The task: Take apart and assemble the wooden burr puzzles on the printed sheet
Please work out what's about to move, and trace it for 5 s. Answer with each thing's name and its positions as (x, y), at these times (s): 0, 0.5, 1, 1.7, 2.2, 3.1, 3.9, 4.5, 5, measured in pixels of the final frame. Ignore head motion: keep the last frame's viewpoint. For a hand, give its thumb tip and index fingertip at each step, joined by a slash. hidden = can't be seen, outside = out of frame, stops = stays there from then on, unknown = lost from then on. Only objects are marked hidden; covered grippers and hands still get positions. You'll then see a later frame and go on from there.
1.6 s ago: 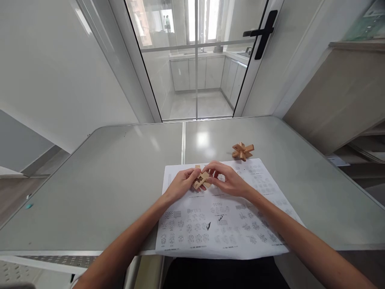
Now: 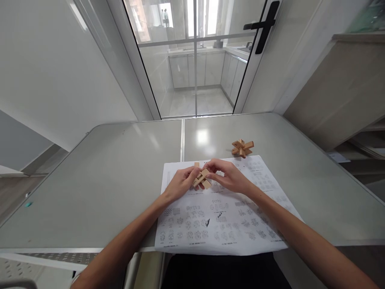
light wooden burr puzzle: (201, 177) (201, 176) (200, 179) (200, 178) (200, 177) (197, 170) (195, 174) (200, 183) (199, 187)
slotted light wooden puzzle piece: (201, 177) (201, 176) (199, 180) (199, 176) (200, 177) (207, 158) (204, 170) (198, 182) (197, 187)
left hand: (201, 168)/(204, 181) (201, 167)/(206, 182) (201, 168)/(201, 184) (199, 166)/(206, 179) (200, 167)/(205, 181) (203, 175)/(192, 170) (192, 161)/(193, 178) (196, 163)/(192, 183) (200, 169)/(191, 186)
right hand: (205, 173)/(205, 173) (206, 174)/(203, 173) (208, 179)/(202, 180) (206, 173)/(202, 169) (206, 174)/(202, 170) (213, 157)/(212, 155) (212, 165)/(205, 165) (205, 178)/(203, 176) (202, 185)/(203, 182)

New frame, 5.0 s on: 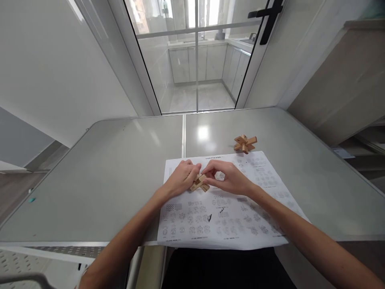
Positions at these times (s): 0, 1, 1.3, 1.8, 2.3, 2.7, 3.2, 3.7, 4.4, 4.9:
light wooden burr puzzle: (201, 183) (197, 184) (198, 180) (200, 175) (202, 167) (203, 167) (204, 167) (204, 168) (203, 167) (186, 152)
slotted light wooden puzzle piece: (199, 182) (197, 185) (198, 182) (200, 174) (202, 166) (203, 166) (203, 163) (203, 164) (202, 164) (186, 151)
left hand: (201, 165)/(192, 182) (198, 164)/(197, 184) (197, 162)/(192, 182) (195, 158)/(200, 170) (211, 179)/(206, 159) (212, 180)/(207, 158) (214, 183)/(209, 159) (213, 184)/(209, 158) (212, 184)/(208, 159) (196, 158)/(190, 146)
right hand: (204, 181)/(205, 178) (202, 185)/(200, 182) (203, 181)/(203, 179) (205, 171)/(205, 171) (210, 164)/(209, 163) (211, 163)/(210, 163) (212, 163)/(211, 161) (211, 165)/(210, 162) (210, 163)/(210, 163) (203, 173)/(199, 163)

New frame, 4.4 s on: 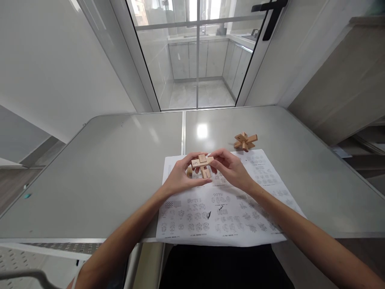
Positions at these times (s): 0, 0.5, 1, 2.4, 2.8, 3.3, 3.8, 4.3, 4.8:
light wooden burr puzzle: (203, 165) (185, 150) (186, 148) (195, 155) (194, 154) (203, 163) (199, 160) stops
slotted light wooden puzzle piece: (202, 161) (185, 148) (186, 147) (195, 154) (193, 152) (202, 162) (199, 158) stops
notched light wooden puzzle piece: (189, 171) (189, 171) (194, 177) (220, 159) (218, 159) (219, 163) (220, 163) (227, 150) (227, 150)
left hand: (212, 182)/(208, 156) (195, 155)/(190, 143) (198, 157)/(188, 140) (206, 168)/(198, 145) (204, 166)/(198, 145) (208, 175)/(207, 153) (206, 170)/(202, 150) (208, 171)/(204, 151) (208, 172)/(205, 153)
right hand: (210, 161)/(210, 161) (203, 171)/(199, 161) (196, 185)/(191, 175) (211, 153)/(210, 166) (213, 155)/(213, 169) (211, 155)/(210, 172) (215, 154)/(205, 164) (230, 141)/(209, 152) (229, 143)/(209, 152)

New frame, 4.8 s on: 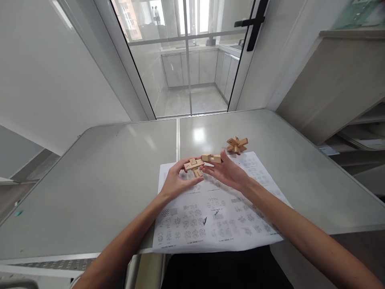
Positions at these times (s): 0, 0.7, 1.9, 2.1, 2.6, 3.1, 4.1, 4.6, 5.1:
light wooden burr puzzle: (194, 166) (198, 169) (198, 170) (196, 172) (198, 171) (198, 172) (196, 173) (216, 168) (249, 162)
notched light wooden puzzle piece: (211, 159) (205, 169) hidden hidden hidden hidden hidden hidden hidden
left hand: (202, 178)/(199, 160) (206, 181)/(200, 160) (193, 165)/(198, 160) (192, 164)/(200, 161) (208, 182)/(202, 160) (209, 182)/(203, 162) (208, 185)/(203, 160) (202, 177)/(196, 153) (199, 175)/(197, 161)
right hand: (219, 149)/(202, 158) (206, 160)/(195, 169) (201, 165)/(197, 174) (199, 167)/(195, 173) (204, 161)/(193, 171) (200, 166)/(193, 177) (202, 166)/(204, 177) (220, 163)/(233, 176) (253, 159)/(264, 173)

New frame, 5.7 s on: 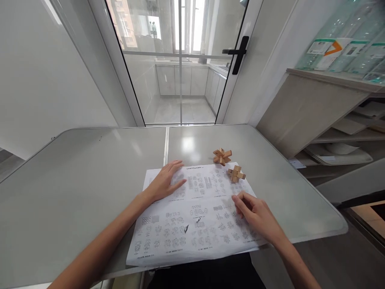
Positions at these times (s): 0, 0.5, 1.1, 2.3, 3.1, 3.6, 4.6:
dark brown wooden burr puzzle: (222, 157) (222, 157) (222, 157) (222, 157) (222, 157) (218, 157) (176, 174)
left hand: (184, 181)/(185, 167) (164, 169)/(162, 166) (162, 169)/(157, 172) (160, 168)/(155, 172) (158, 167)/(156, 164) (158, 167)/(156, 163) (185, 186)/(178, 162)
right hand: (233, 196)/(240, 212) (235, 200)/(240, 213) (235, 200)/(239, 213) (235, 201)/(239, 213) (236, 161)/(239, 167) (223, 151)/(223, 154) (183, 166)/(183, 170)

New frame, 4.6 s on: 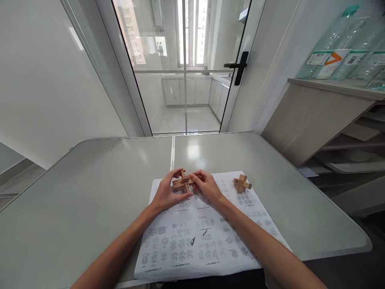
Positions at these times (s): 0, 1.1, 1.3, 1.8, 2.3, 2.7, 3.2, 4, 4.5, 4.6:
dark brown wooden burr puzzle: (183, 182) (187, 181) (187, 181) (185, 183) (186, 185) (185, 185) (173, 172) (181, 176) stops
left hand: (192, 194)/(185, 170) (187, 185)/(186, 168) (187, 185)/(186, 168) (192, 196)/(186, 169) (191, 199)/(187, 170) (192, 200)/(187, 171) (177, 175)/(178, 166) (186, 184)/(184, 169) (185, 188)/(185, 170) (185, 188)/(185, 169)
right hand: (190, 174)/(191, 178) (193, 173)/(191, 177) (193, 173)/(192, 176) (191, 175)/(190, 179) (189, 178)/(190, 183) (189, 178)/(191, 183) (187, 180)/(184, 178) (184, 185)/(187, 193) stops

